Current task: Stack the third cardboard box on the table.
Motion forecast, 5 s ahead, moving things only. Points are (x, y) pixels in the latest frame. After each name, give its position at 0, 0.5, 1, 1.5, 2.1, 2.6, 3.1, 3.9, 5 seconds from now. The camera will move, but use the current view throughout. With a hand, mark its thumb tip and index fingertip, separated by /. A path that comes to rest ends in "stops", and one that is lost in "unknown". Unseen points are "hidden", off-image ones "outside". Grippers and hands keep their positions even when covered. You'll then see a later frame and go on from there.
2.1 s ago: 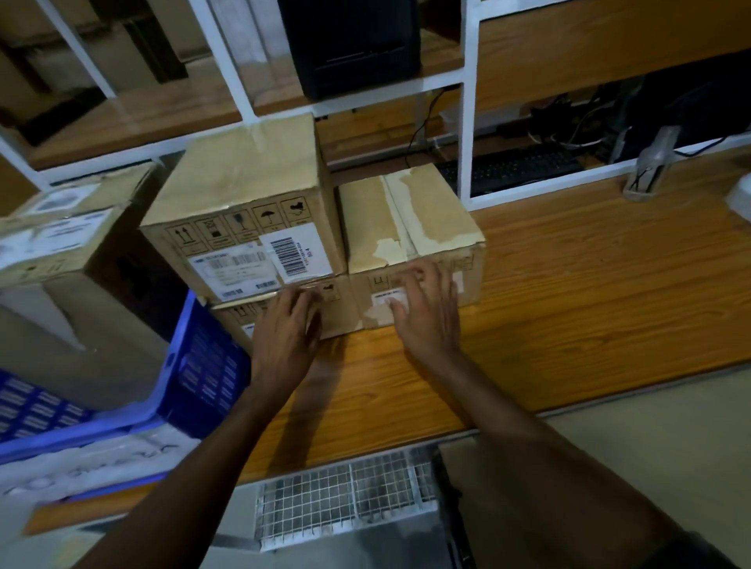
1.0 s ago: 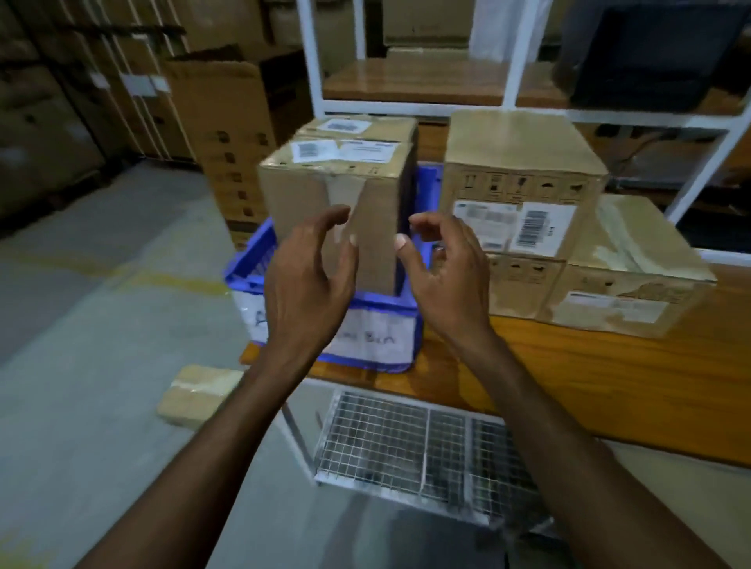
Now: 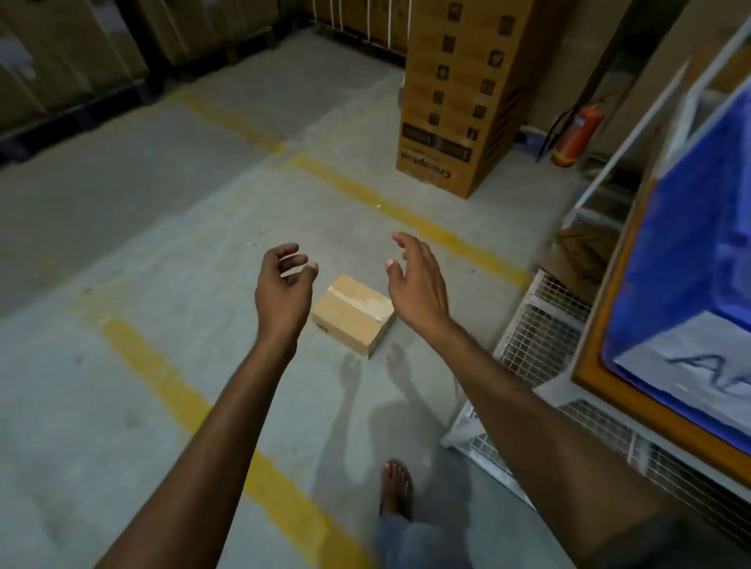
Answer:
taped cardboard box with UN 3481 marks: (352, 314) (352, 314) (349, 311) (347, 308) (328, 241) (351, 278) hidden hidden hidden
left hand: (311, 264)/(299, 247) (326, 295)/(319, 292) (352, 322)/(334, 320) (350, 326)/(331, 319) (312, 237)/(282, 242) (306, 243)/(241, 222) unknown
right hand: (391, 260)/(394, 234) (366, 291)/(369, 280) (362, 310)/(372, 293) (361, 306)/(383, 294) (355, 239)/(384, 233) (393, 257)/(462, 246) unknown

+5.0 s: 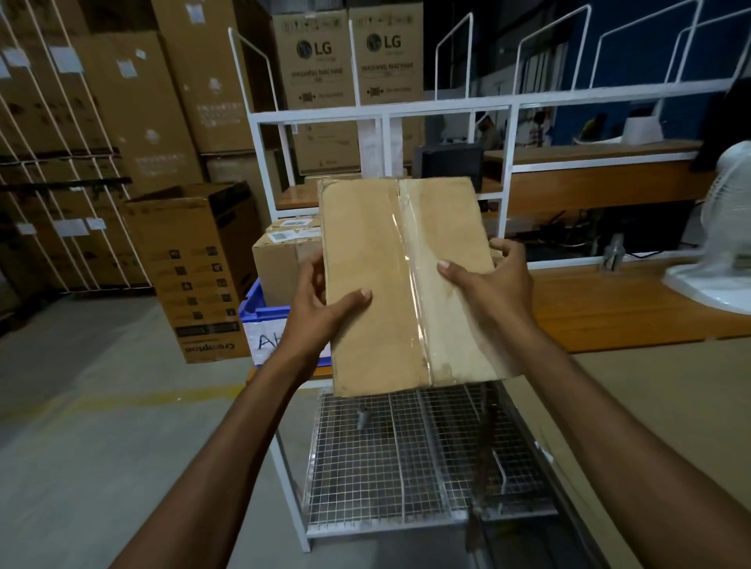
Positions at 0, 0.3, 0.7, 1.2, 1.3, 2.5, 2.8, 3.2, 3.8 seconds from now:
taped cardboard box with UN 3481 marks: (411, 285) (413, 284) (418, 277) (415, 273) (421, 277) (446, 278) (447, 277) (443, 280) (430, 280)
left hand: (369, 295)/(331, 249) (366, 285)/(318, 233) (377, 295)/(342, 243) (382, 296)/(336, 241) (373, 283)/(343, 246) (411, 299)/(355, 242) (415, 291)/(363, 227) (390, 267)/(340, 215) (394, 277)/(337, 233)
right hand: (440, 265)/(490, 237) (445, 297)/(474, 238) (453, 280)/(491, 252) (460, 296)/(480, 236) (473, 315)/(478, 228) (483, 273)/(516, 213) (489, 262)/(510, 212) (486, 260)/(525, 206) (474, 269)/(508, 225)

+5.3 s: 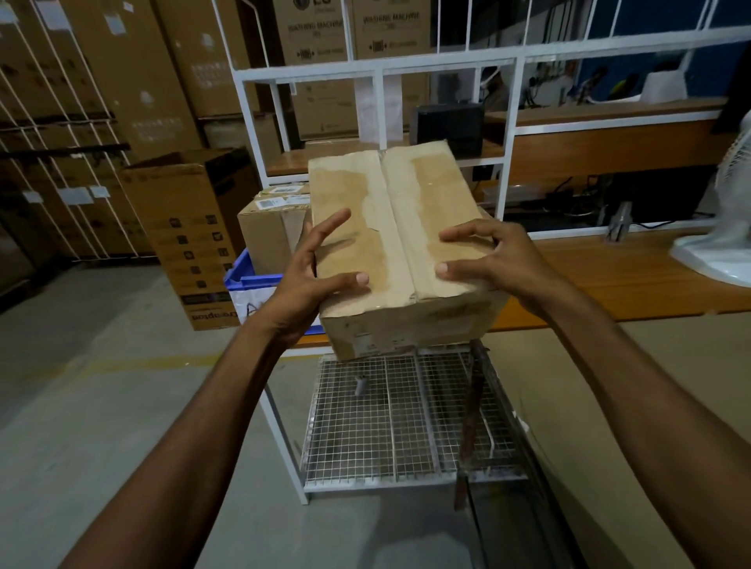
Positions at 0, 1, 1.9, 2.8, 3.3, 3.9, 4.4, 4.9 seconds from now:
taped cardboard box with UN 3481 marks: (402, 249) (402, 269) (393, 266) (393, 262) (406, 296) (405, 276) (408, 259) (390, 284)
left hand: (367, 276)/(352, 214) (346, 252)/(312, 203) (309, 212)/(323, 217) (336, 233)/(283, 204) (320, 213)/(317, 217) (379, 274)/(338, 222) (377, 286)/(344, 217) (349, 241)/(339, 216)
right hand: (440, 279)/(437, 239) (438, 262)/(481, 192) (427, 257)/(444, 177) (451, 188)/(477, 148) (409, 230)/(444, 190) (408, 236)/(447, 196) (424, 245)/(450, 218) (434, 305)/(428, 227)

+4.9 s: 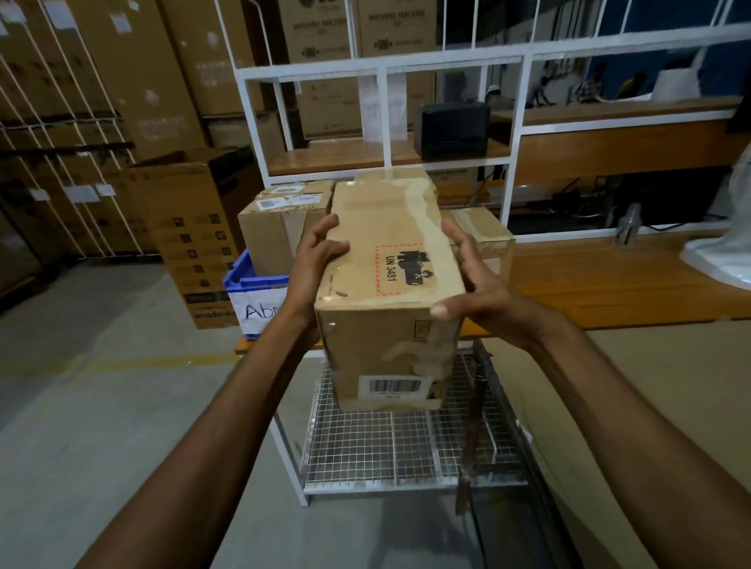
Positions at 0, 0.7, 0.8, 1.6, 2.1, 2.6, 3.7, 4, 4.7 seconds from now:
taped cardboard box with UN 3481 marks: (390, 291) (398, 303) (399, 306) (400, 247) (393, 233) (417, 274) (419, 250) (416, 285) (417, 313)
left hand: (348, 246)/(338, 220) (366, 240)/(353, 224) (366, 239)/(352, 223) (385, 262)/(343, 216) (377, 294)/(334, 204) (383, 281)/(357, 232) (384, 259)/(358, 207) (379, 270)/(343, 216) (374, 267)/(316, 228)
right hand: (435, 315)/(430, 231) (422, 285)/(443, 233) (414, 304)/(436, 244) (428, 295)/(443, 214) (425, 267)/(461, 207) (426, 221)/(453, 177) (441, 229)/(472, 214) (438, 243)/(433, 223) (428, 236)/(445, 206)

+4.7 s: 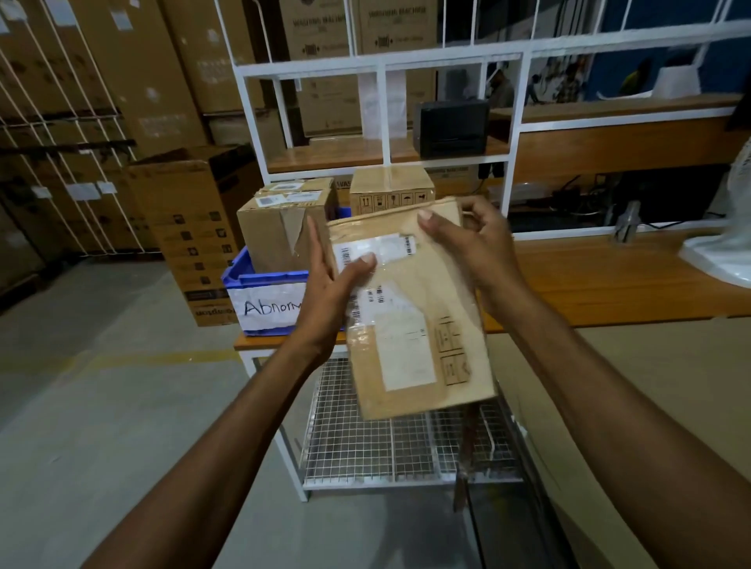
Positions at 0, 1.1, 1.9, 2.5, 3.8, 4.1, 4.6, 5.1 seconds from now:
taped cardboard box with UN 3481 marks: (411, 307) (401, 290) (429, 286) (478, 343) (504, 199) (492, 201) (480, 193) (473, 190)
left hand: (369, 262)/(312, 223) (331, 235)/(333, 226) (351, 275)/(379, 291) (411, 320)/(402, 314) (483, 202)/(462, 193) (483, 216)/(460, 200) (473, 197)/(454, 185) (457, 202)/(446, 178)
right hand: (421, 231)/(439, 202) (398, 267)/(410, 193) (381, 341)/(341, 323) (464, 319)/(474, 317) (516, 187)/(523, 185) (505, 191)/(511, 192) (504, 180)/(511, 182) (491, 177)/(497, 179)

